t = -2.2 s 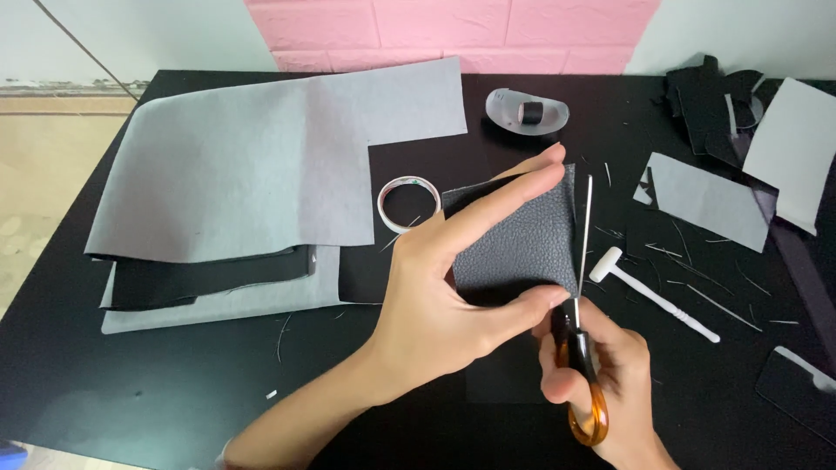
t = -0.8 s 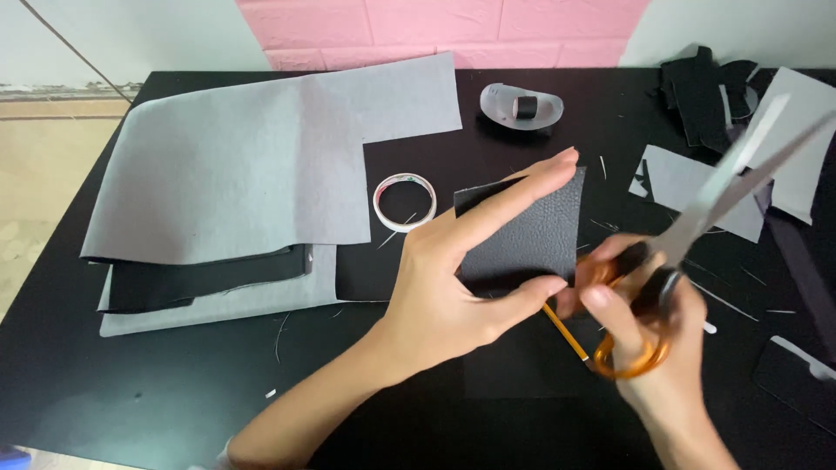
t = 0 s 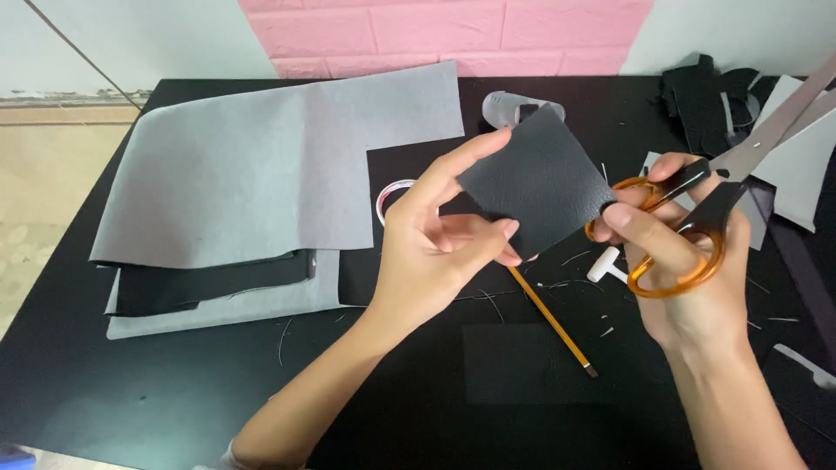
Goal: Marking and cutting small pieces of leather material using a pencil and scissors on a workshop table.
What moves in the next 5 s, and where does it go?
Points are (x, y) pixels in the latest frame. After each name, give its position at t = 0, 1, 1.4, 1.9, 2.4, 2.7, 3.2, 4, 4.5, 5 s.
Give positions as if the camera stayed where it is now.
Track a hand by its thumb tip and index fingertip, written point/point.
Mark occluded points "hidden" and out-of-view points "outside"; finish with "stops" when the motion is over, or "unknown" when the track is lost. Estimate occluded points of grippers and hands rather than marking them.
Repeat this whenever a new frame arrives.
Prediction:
small black leather square: (538, 181) (417, 205) (422, 222) (464, 268) (485, 312) (496, 355) stops
scissors with amber and black handles: (718, 176) (482, 265) (502, 248) (539, 219) (543, 240) (598, 278) (663, 304) (632, 304) stops
left hand: (517, 230)/(503, 145) (402, 227)/(397, 219) (400, 227)/(396, 218) (442, 252)/(443, 242) (476, 342)/(481, 296) (489, 384)/(496, 349) (493, 392)/(502, 373) (478, 381)/(467, 328) (472, 367)/(463, 321) (482, 370)/(467, 322)
right hand: (612, 208)/(649, 177) (475, 308)/(498, 274) (496, 296)/(505, 260) (499, 262)/(513, 239) (512, 285)/(525, 263) (567, 303)/(576, 288) (659, 341)/(681, 298) (530, 387)/(526, 337) (524, 379)/(523, 332) (647, 330)/(653, 298)

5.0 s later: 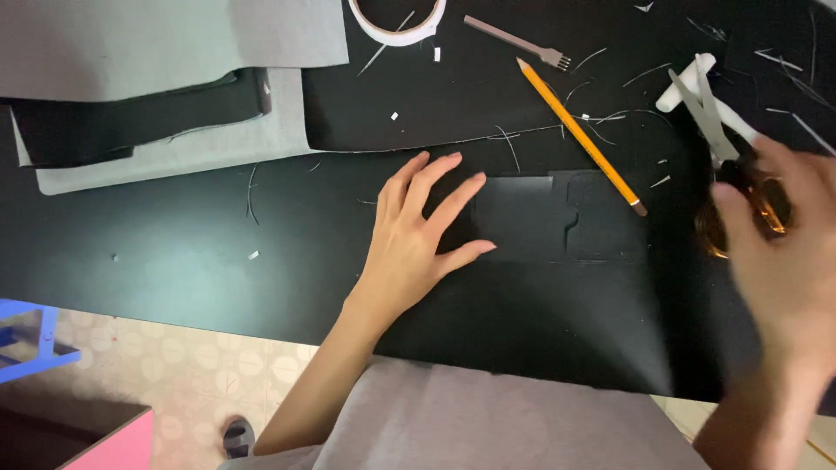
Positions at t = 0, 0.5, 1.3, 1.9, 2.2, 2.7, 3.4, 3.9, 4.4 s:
small black leather square: (515, 218) (509, 222) (535, 267) (543, 276) (541, 277) (540, 275) (546, 233) (468, 213) (477, 229)
scissors with amber and black handles: (726, 157) (723, 170) (608, 306) (608, 312) (603, 307) (599, 302) (681, 220) (597, 296) (557, 321)
left hand: (493, 237)/(479, 179) (491, 215)/(475, 209) (507, 242)/(494, 220) (514, 252)/(507, 227) (512, 252)/(505, 227) (512, 252)/(504, 227) (529, 271)/(466, 199) (514, 237)/(499, 211) (513, 251)/(512, 226)
right hand: (725, 188)/(755, 142) (713, 217)/(761, 179) (614, 368)/(548, 320) (593, 377)/(572, 339) (583, 369)/(576, 332) (576, 360)/(562, 310) (599, 239)/(620, 227) (613, 381)/(553, 325) (558, 405)/(533, 333)

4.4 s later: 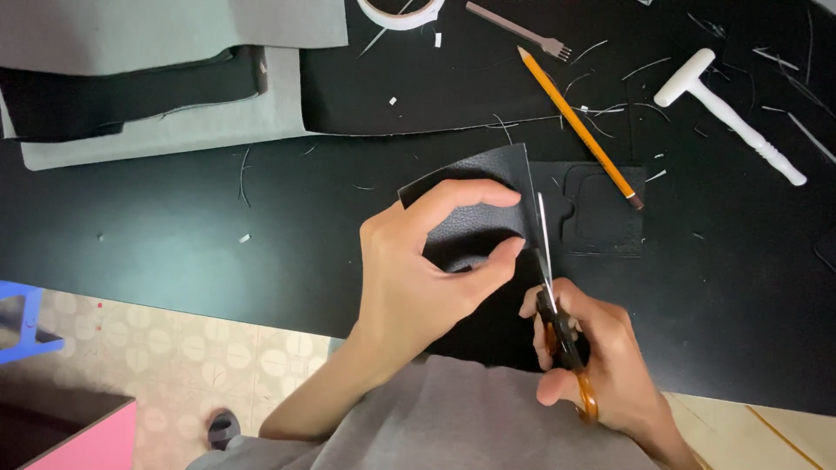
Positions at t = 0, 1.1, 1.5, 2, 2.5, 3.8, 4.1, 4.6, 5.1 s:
small black leather square: (475, 211) (476, 218) (482, 221) (481, 220) (481, 224) (487, 225) (498, 235) (494, 233) (500, 235)
scissors with amber and black handles: (553, 308) (557, 309) (560, 309) (560, 302) (563, 313) (568, 304) (566, 304) (564, 299) (573, 296)
left hand: (511, 235)/(512, 209) (518, 242)/(515, 213) (523, 247)/(519, 218) (523, 249)/(521, 217) (523, 256)/(520, 220) (531, 257)/(524, 220) (536, 264)/(535, 230) stops
right hand: (551, 392)/(527, 323) (550, 398)/(532, 319) (553, 398)/(534, 320) (545, 383)/(538, 326) (564, 401)/(534, 327) (569, 381)/(532, 322) (559, 384)/(536, 326) (545, 362)/(539, 325) (570, 365)/(539, 321)

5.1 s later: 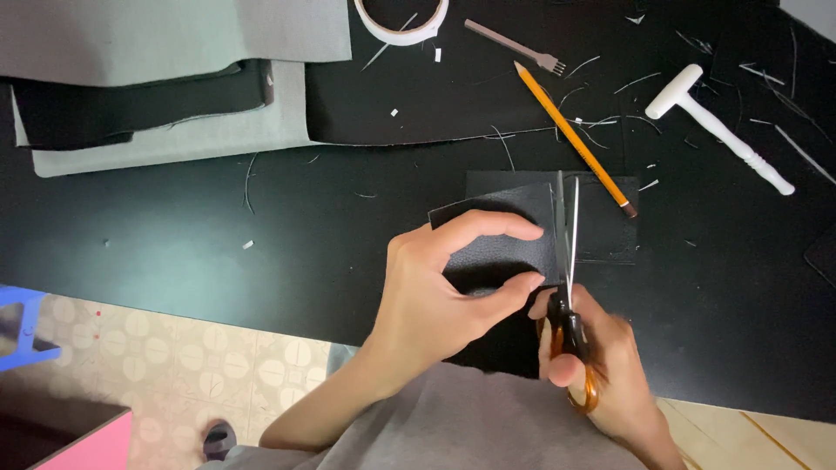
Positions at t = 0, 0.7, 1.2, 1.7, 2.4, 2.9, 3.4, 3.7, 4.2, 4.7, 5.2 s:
small black leather square: (498, 242) (549, 228) (524, 225) (483, 223) (493, 222) (507, 216) (513, 214) (513, 214) (507, 214) (515, 232) (530, 254)
scissors with amber and black handles: (568, 300) (658, 196) (738, 159) (743, 153) (746, 151) (746, 151) (746, 151) (746, 151) (740, 156) (790, 206) (593, 298)
left hand: (535, 272)/(533, 239) (496, 236)/(477, 152) (486, 207)/(485, 193) (461, 189)/(462, 199) (511, 286)/(530, 254) (484, 178)/(482, 186) (501, 233)/(489, 181) (499, 237)/(486, 177) (501, 226)/(483, 170) (491, 202)/(491, 178) (501, 221)/(501, 197)
right hand: (566, 368)/(537, 327) (571, 243)/(599, 203) (715, 201)/(762, 162) (737, 208)/(778, 163) (620, 265)/(582, 244) (585, 244)/(583, 218) (543, 246)/(550, 192) (541, 253)/(544, 177) (735, 218)/(778, 176) (792, 293)/(746, 182) (605, 376)/(574, 314)

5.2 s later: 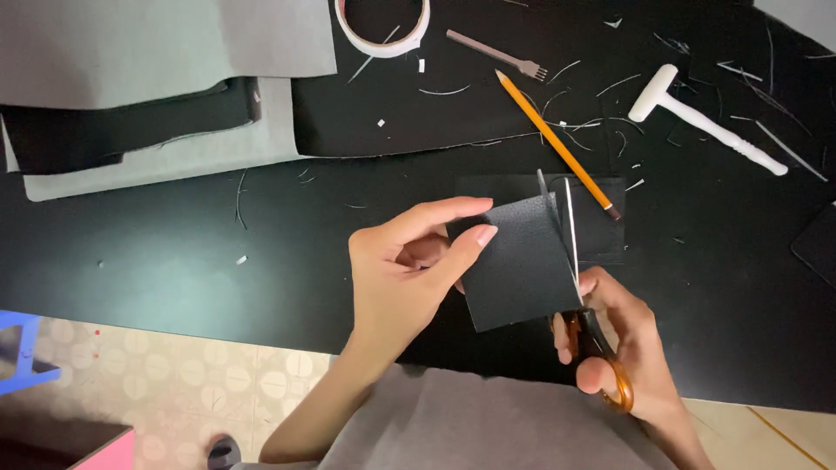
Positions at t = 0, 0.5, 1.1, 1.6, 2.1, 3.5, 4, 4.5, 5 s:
small black leather square: (516, 262) (514, 263) (512, 265) (512, 265) (512, 266) (517, 280) (519, 281) (506, 258) (488, 233)
scissors with amber and black handles: (579, 303) (575, 299) (576, 306) (572, 303) (571, 300) (575, 306) (575, 307) (616, 266) (706, 201)
left hand: (486, 230)/(485, 207) (483, 233)/(482, 210) (484, 236)/(483, 210) (482, 236)/(481, 210) (484, 236)/(483, 213) (493, 249)/(495, 227) (495, 247)/(497, 226) (488, 230)/(490, 212) (468, 206)/(474, 182)
right hand: (593, 380)/(564, 318) (573, 370)/(568, 319) (584, 383)/(567, 322) (571, 376)/(572, 323) (563, 369)/(563, 323) (572, 364)/(555, 317) (579, 369)/(549, 311) (573, 308)/(599, 278) (711, 242)/(734, 204)

